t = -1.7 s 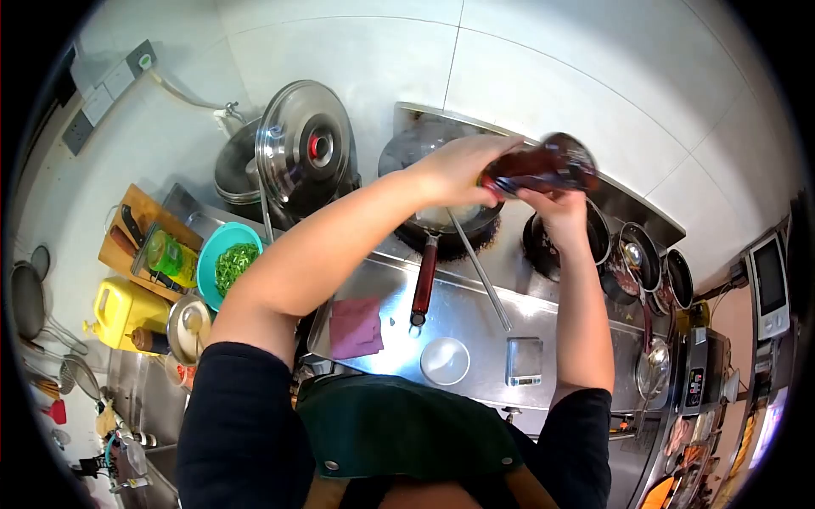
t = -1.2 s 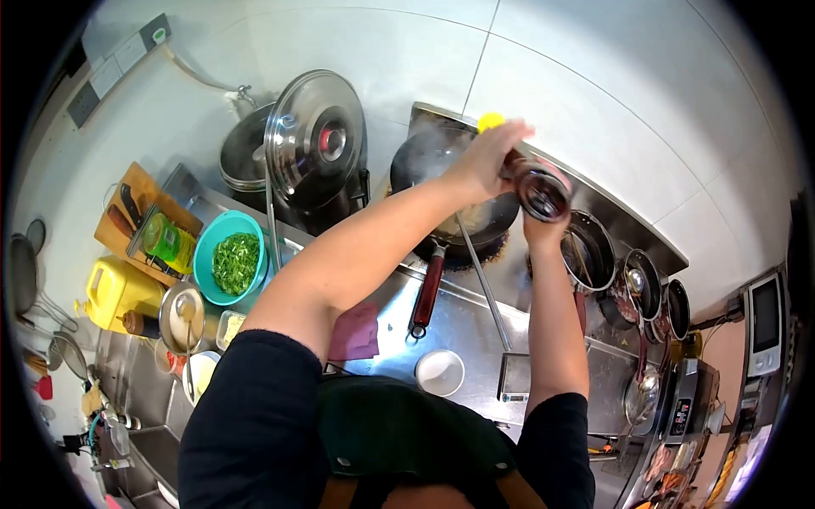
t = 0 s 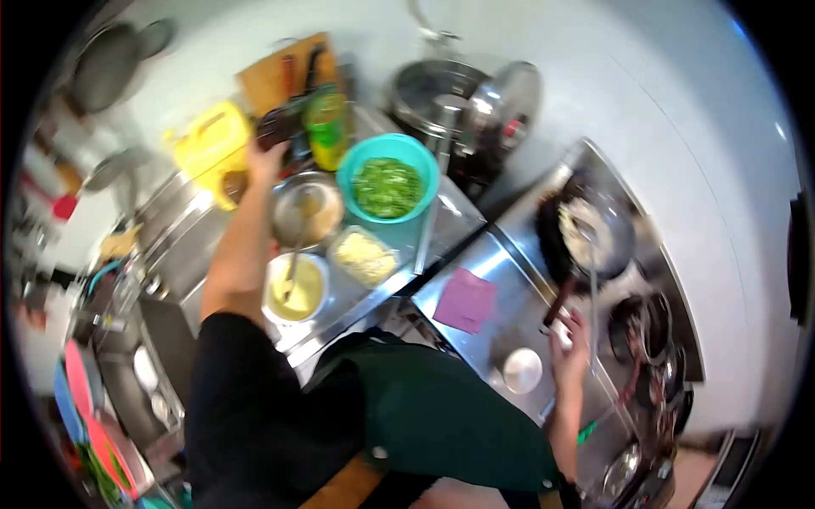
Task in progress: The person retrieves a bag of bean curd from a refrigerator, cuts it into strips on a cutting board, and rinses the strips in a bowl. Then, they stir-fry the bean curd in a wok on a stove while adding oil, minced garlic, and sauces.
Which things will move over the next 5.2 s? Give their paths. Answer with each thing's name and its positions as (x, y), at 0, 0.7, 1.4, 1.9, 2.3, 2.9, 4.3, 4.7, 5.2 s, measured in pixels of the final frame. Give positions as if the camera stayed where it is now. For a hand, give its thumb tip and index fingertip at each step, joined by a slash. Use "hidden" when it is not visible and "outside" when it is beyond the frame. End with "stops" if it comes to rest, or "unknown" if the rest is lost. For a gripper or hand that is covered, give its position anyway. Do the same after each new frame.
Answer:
dark sauce bottle with yellow cap: (280, 125) (276, 157) stops
long metal spatula: (593, 286) (593, 286) (594, 283) (616, 313) (574, 310) (522, 328) (618, 253) (617, 262) (631, 278)
white bowl of yellow seasoning: (295, 288) (295, 288) (299, 313) (397, 333) (479, 270) (493, 260) (310, 307) (313, 298) (313, 298)
left hand: (285, 142)/(267, 132) (244, 242)/(239, 253) (270, 327)/(274, 323) (360, 352)/(364, 331) (461, 287)/(435, 273) (484, 274)/(455, 262) (292, 332)/(292, 323) (287, 328)/(284, 326) (327, 327)/(322, 321)
right hand: (553, 336)/(563, 321) (560, 337)/(568, 327) (591, 348)/(604, 334) (608, 378)/(599, 371) (580, 434)/(580, 413) (556, 434)/(546, 419) (655, 280)/(652, 278) (657, 287)/(652, 284) (665, 296)/(658, 291)

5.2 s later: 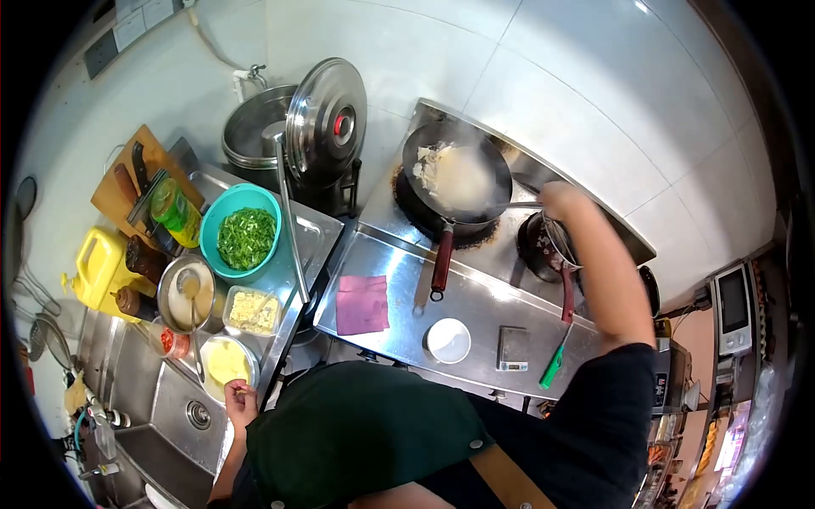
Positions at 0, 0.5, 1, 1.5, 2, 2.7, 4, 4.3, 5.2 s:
long metal spatula: (512, 205) (521, 204) (502, 172) (488, 195) (521, 201) (495, 147) (503, 190) (493, 216) (485, 226)
brown sauce squeeze bottle: (135, 303) (135, 303) (135, 303) (135, 303) (135, 303) (135, 303) (132, 306) (138, 300) (162, 215)
left hand: (249, 388)/(242, 384) (260, 380)/(254, 375) (259, 376)/(253, 371) (270, 383)/(264, 378) (276, 379)/(273, 378) (278, 380)/(276, 378) (137, 318)/(119, 316) (146, 301)/(124, 306) (184, 234)/(156, 203)
right hand: (553, 205)/(543, 204) (565, 194)/(555, 192) (534, 192)/(526, 186) (534, 195)/(527, 194) (563, 190)/(553, 191) (537, 158)/(537, 158) (555, 227)/(548, 217) (529, 257)/(523, 245) (505, 286)/(507, 274)

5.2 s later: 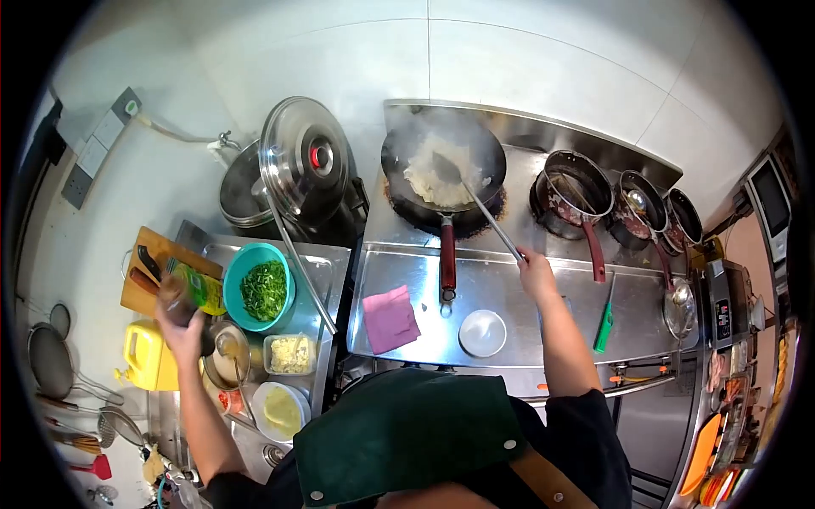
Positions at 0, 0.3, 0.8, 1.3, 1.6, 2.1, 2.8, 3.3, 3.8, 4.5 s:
long metal spatula: (481, 207) (524, 188) (584, 183) (570, 195) (555, 191) (492, 186) (435, 172) (475, 172) (488, 183) (489, 162)
brown sauce squeeze bottle: (178, 300) (324, 205) (361, 168) (409, 171) (422, 206) (159, 295) (174, 391) (188, 379) stops
left hand: (197, 312)/(168, 294) (327, 229)/(313, 194) (399, 169)/(394, 158) (407, 184)/(397, 174) (436, 192)/(416, 181) (187, 290)/(150, 288) (175, 383)/(161, 394) (192, 374)/(179, 378) (193, 395)/(174, 405) (200, 370)/(179, 367)
right hand: (520, 263)/(520, 249) (553, 267)/(554, 251) (599, 294)/(605, 275) (588, 299)/(590, 281) (578, 281)/(580, 268) (536, 156)/(533, 157) (479, 161)/(483, 166) (509, 157)/(510, 155) (532, 167)/(524, 172) (523, 141)/(526, 142)

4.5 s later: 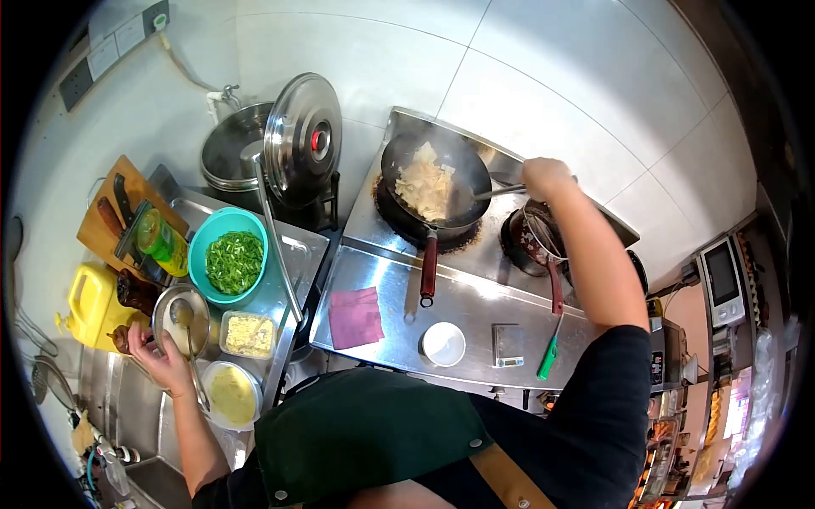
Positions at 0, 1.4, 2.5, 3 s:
long metal spatula: (499, 192) (479, 150) (474, 217) (497, 280)
left hand: (159, 335)/(135, 327) (209, 330)/(204, 319) (334, 391)/(335, 391) unknown
right hand: (533, 183)/(533, 184) (517, 162)/(517, 160) (490, 250)/(489, 240) (494, 395)/(496, 383)

